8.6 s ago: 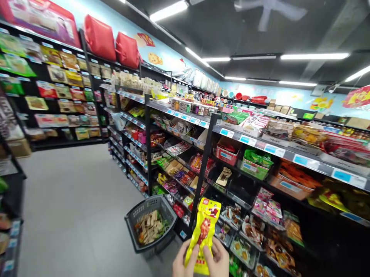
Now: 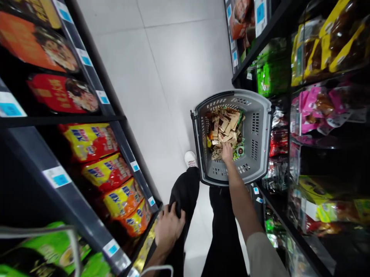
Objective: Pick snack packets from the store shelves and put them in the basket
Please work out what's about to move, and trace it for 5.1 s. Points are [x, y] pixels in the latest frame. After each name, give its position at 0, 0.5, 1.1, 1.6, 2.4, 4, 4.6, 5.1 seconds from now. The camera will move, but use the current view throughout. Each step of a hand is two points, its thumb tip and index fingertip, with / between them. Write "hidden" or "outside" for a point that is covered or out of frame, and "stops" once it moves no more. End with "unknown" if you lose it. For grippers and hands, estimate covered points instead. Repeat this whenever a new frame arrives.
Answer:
left hand: [179, 209]/[174, 203] [179, 207]/[174, 201] [179, 206]/[175, 200] [185, 213]/[181, 207] unknown
right hand: [223, 150]/[221, 143] [219, 152]/[217, 151] stops

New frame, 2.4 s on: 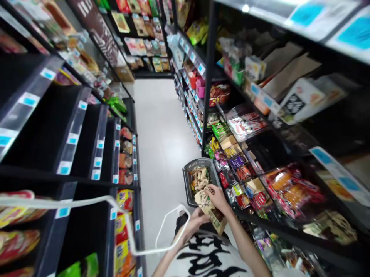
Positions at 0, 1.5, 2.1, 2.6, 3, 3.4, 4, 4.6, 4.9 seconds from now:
beige dried-snack packet: [210, 206] [258, 214] [271, 231] [286, 243] [293, 253] outside outside outside [297, 274]
beige dried-snack packet: [213, 215] [221, 224] [214, 239] [222, 243] [238, 250] [261, 267] outside outside outside
left hand: [211, 216]/[211, 206] [227, 229]/[225, 220] [216, 248]/[218, 238] [222, 254]/[224, 249] [239, 264]/[245, 248] outside/[267, 256] outside outside/[281, 241] [288, 265]/[287, 259]
right hand: [206, 190]/[203, 188] [279, 235]/[271, 223] [296, 268]/[286, 253] outside/[305, 270] outside outside outside outside outside

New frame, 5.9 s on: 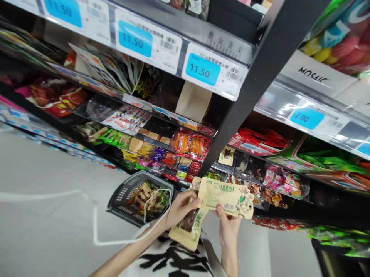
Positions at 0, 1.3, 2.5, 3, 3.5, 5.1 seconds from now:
beige dried-snack packet: [225, 199] [222, 193] [218, 192] [217, 193] [217, 192] [229, 159]
beige dried-snack packet: [188, 222] [189, 213] [187, 212] [187, 205] [186, 201] [189, 203]
left hand: [201, 198]/[194, 207] [196, 197]/[193, 205] [192, 196]/[191, 202] [190, 194]/[194, 184] [189, 195]/[194, 190] [189, 205]/[189, 192]
right hand: [219, 205]/[224, 199] [217, 201]/[223, 196] [214, 198]/[221, 190] [215, 198]/[220, 192] [213, 198]/[218, 191] [230, 163]/[232, 160]

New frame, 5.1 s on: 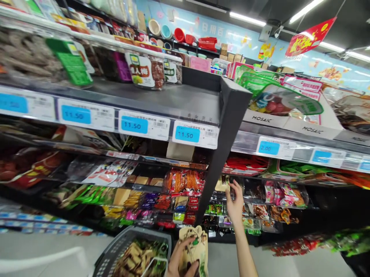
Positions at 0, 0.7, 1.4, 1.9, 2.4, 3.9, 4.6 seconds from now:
beige dried-snack packet: [193, 254] [184, 248] [193, 248] [198, 247] [198, 242] stops
left hand: [193, 256]/[191, 238] [183, 249]/[178, 233] unknown
right hand: [226, 190]/[228, 186] [195, 245]/[196, 258] [216, 229]/[221, 247] [223, 233]/[225, 247] [221, 227]/[225, 242] [220, 229]/[222, 242] [219, 231]/[219, 244]

